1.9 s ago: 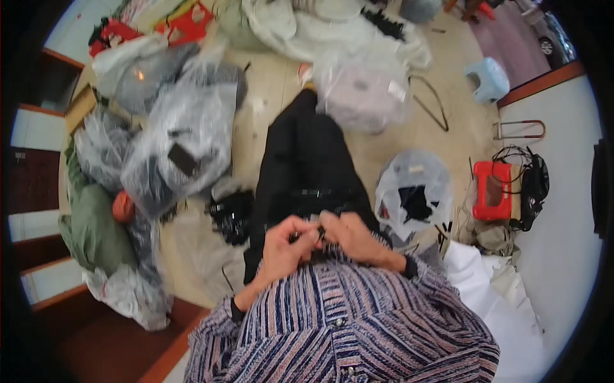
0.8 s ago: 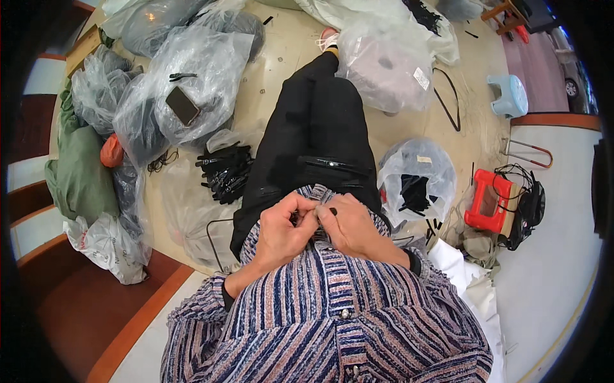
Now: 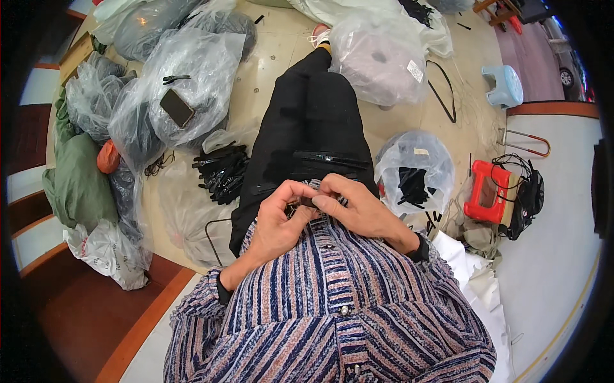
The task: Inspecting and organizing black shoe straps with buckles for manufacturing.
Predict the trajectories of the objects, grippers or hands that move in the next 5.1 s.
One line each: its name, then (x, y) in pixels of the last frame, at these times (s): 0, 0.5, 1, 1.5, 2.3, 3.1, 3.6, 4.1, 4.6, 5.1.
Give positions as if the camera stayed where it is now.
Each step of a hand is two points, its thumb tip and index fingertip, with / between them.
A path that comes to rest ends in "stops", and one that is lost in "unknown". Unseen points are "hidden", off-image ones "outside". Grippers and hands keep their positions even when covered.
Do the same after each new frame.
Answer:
black shoe strap with buckle: (309, 201) (312, 198) (312, 190) (322, 191) (315, 186) (322, 186) (321, 178) (320, 184) (317, 182) (315, 122)
handful of small metal buckles: (290, 210) (288, 199) (285, 194) (289, 198) (291, 200) (293, 195) (292, 194) (291, 194) (275, 175) (261, 159)
left hand: (310, 201)/(316, 191) (315, 205)/(314, 179) (310, 195)/(309, 181) (317, 199)/(314, 184) (318, 205)/(315, 193) (315, 187)/(314, 194) (313, 181)/(311, 191) (315, 184)/(314, 188) (307, 186)/(298, 189) (290, 120)/(278, 132)
right hand: (318, 200)/(322, 197) (321, 189)/(319, 208) (325, 179)/(313, 179) (329, 187)/(329, 181) (321, 189)/(321, 191) (323, 179)/(328, 184) (323, 185)/(322, 196) (323, 196)/(320, 208) (321, 189)/(319, 193) (357, 124)/(364, 122)

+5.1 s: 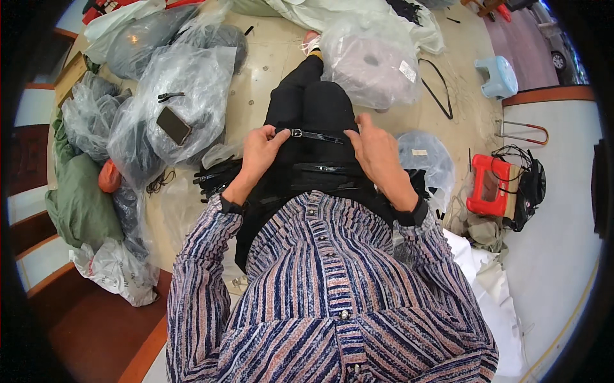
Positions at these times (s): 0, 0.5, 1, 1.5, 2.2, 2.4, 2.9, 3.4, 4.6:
black shoe strap with buckle: hidden hidden hidden hidden (309, 158) (311, 170) (311, 123) (300, 125) (300, 125)
handful of small metal buckles: (261, 174) (249, 161) (258, 161) (268, 160) (265, 157) (264, 157) (262, 155) (270, 171) (295, 199)
left hand: (286, 133)/(276, 145) (255, 159)/(259, 151) (276, 185)/(284, 186) (274, 135)/(282, 146) (295, 157)/(300, 152) (303, 161)/(299, 161) (265, 136)/(267, 128) (269, 158)/(280, 153) (297, 193)/(301, 188)
right hand: (353, 132)/(360, 130) (340, 170)/(336, 160) (346, 192)/(339, 181) (344, 134)/(353, 124) (321, 164)/(324, 148) (317, 178)/(317, 170) (324, 124)/(330, 120) (347, 137)/(351, 120) (317, 202)/(317, 185)

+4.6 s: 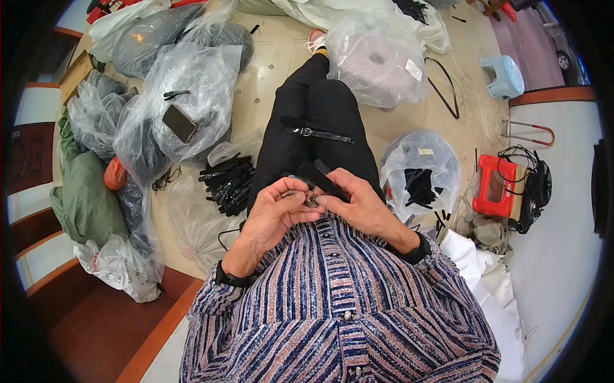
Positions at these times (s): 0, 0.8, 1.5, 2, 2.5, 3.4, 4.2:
black shoe strap with buckle: (324, 182) (331, 193) (318, 185) (321, 188) (321, 195) (317, 214) (319, 238)
handful of small metal buckles: (299, 198) (297, 198) (271, 184) (280, 192) (280, 195) (288, 217) (294, 239)
left hand: (301, 192)/(306, 187) (309, 199)/(317, 187) (283, 183)/(286, 170) (299, 191)/(301, 178) (300, 195)/(305, 182) (312, 222)/(315, 205) (323, 247)/(324, 231)
right hand: (321, 201)/(322, 184) (328, 200)/(329, 189) (342, 187)/(333, 175) (333, 203)/(329, 185) (330, 210)/(328, 192) (330, 224)/(332, 225) (331, 241)/(332, 252)

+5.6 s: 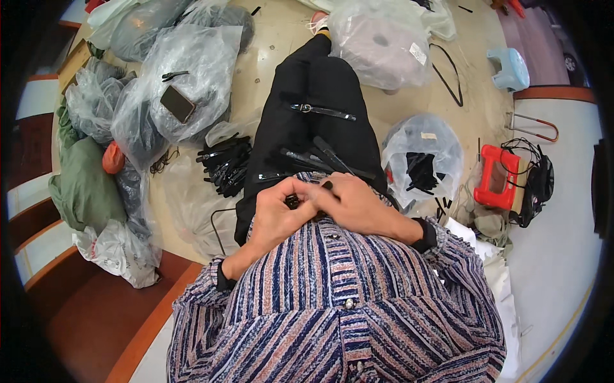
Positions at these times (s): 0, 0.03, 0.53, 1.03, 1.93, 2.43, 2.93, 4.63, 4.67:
black shoe strap with buckle: (324, 188) (324, 189) (329, 183) (326, 185) (322, 202) (317, 173) (305, 172) (318, 177) (319, 175)
handful of small metal buckles: (292, 201) (291, 202) (295, 195) (293, 193) (293, 203) (290, 193) (286, 182) (291, 188) (291, 186)
left hand: (318, 201)/(314, 190) (318, 201)/(314, 190) (317, 191)/(317, 182) (314, 188)/(316, 183) (312, 194)/(315, 185) (283, 173)/(290, 162) (310, 183)/(310, 168) (323, 196)/(322, 175) (322, 194)/(320, 173)
right hand: (321, 184)/(324, 198) (320, 186)/(324, 198) (331, 171)/(339, 201) (328, 174)/(336, 201) (330, 209)/(332, 202) (328, 175)/(331, 188) (320, 168)/(313, 174) (327, 182)/(322, 187) (328, 181)/(323, 185)

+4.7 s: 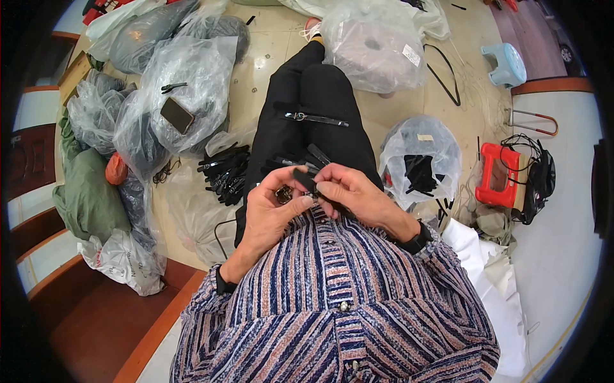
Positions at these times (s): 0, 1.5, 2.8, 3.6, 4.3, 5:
black shoe strap with buckle: (308, 183) (305, 175) (309, 107) stops
black shoe strap with buckle: (320, 156) (320, 156) (331, 167) (319, 166) (313, 172) (313, 176)
handful of small metal buckles: (283, 194) hidden (279, 176) (271, 171) (275, 173) (275, 173)
left hand: (313, 201)/(311, 181) (294, 178)/(294, 180) (287, 165)/(295, 158) (291, 167)/(296, 153) (293, 172)/(299, 158) (290, 174)/(296, 160)
right hand: (319, 188)/(315, 192) (318, 179)/(327, 181) (354, 183)/(354, 172) (339, 177)/(336, 175) (332, 182)/(327, 178) (331, 184)/(324, 184)

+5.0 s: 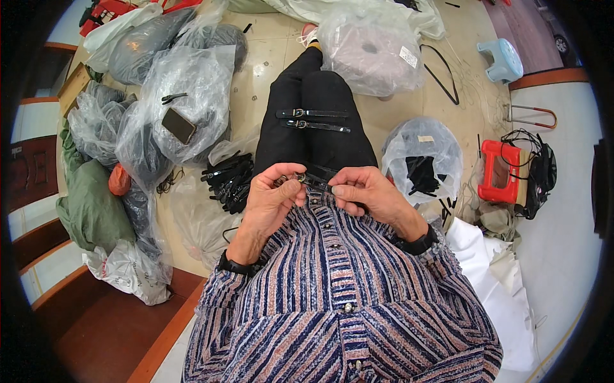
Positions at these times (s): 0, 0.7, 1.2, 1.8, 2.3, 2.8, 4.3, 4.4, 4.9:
black shoe strap with buckle: (319, 184) (314, 192) (313, 205) (317, 210) hidden hidden hidden hidden hidden
handful of small metal buckles: (281, 181) (284, 195) (285, 209) hidden hidden hidden hidden hidden hidden
left hand: (296, 182)/(302, 167) (313, 201)/(314, 185) (315, 214)/(317, 197) (321, 215)/(323, 204) (319, 200)/(322, 190) (319, 202)/(323, 190) (323, 195)/(325, 190) (322, 196)/(325, 191) (320, 199)/(321, 196)
right hand: (336, 190)/(330, 191) (328, 196)/(322, 196) (327, 209)/(328, 221) (330, 211)/(330, 226) (325, 196)/(328, 213) (318, 185)/(320, 202) (322, 181)/(321, 196) (321, 182)/(321, 198) (320, 192)/(318, 206)

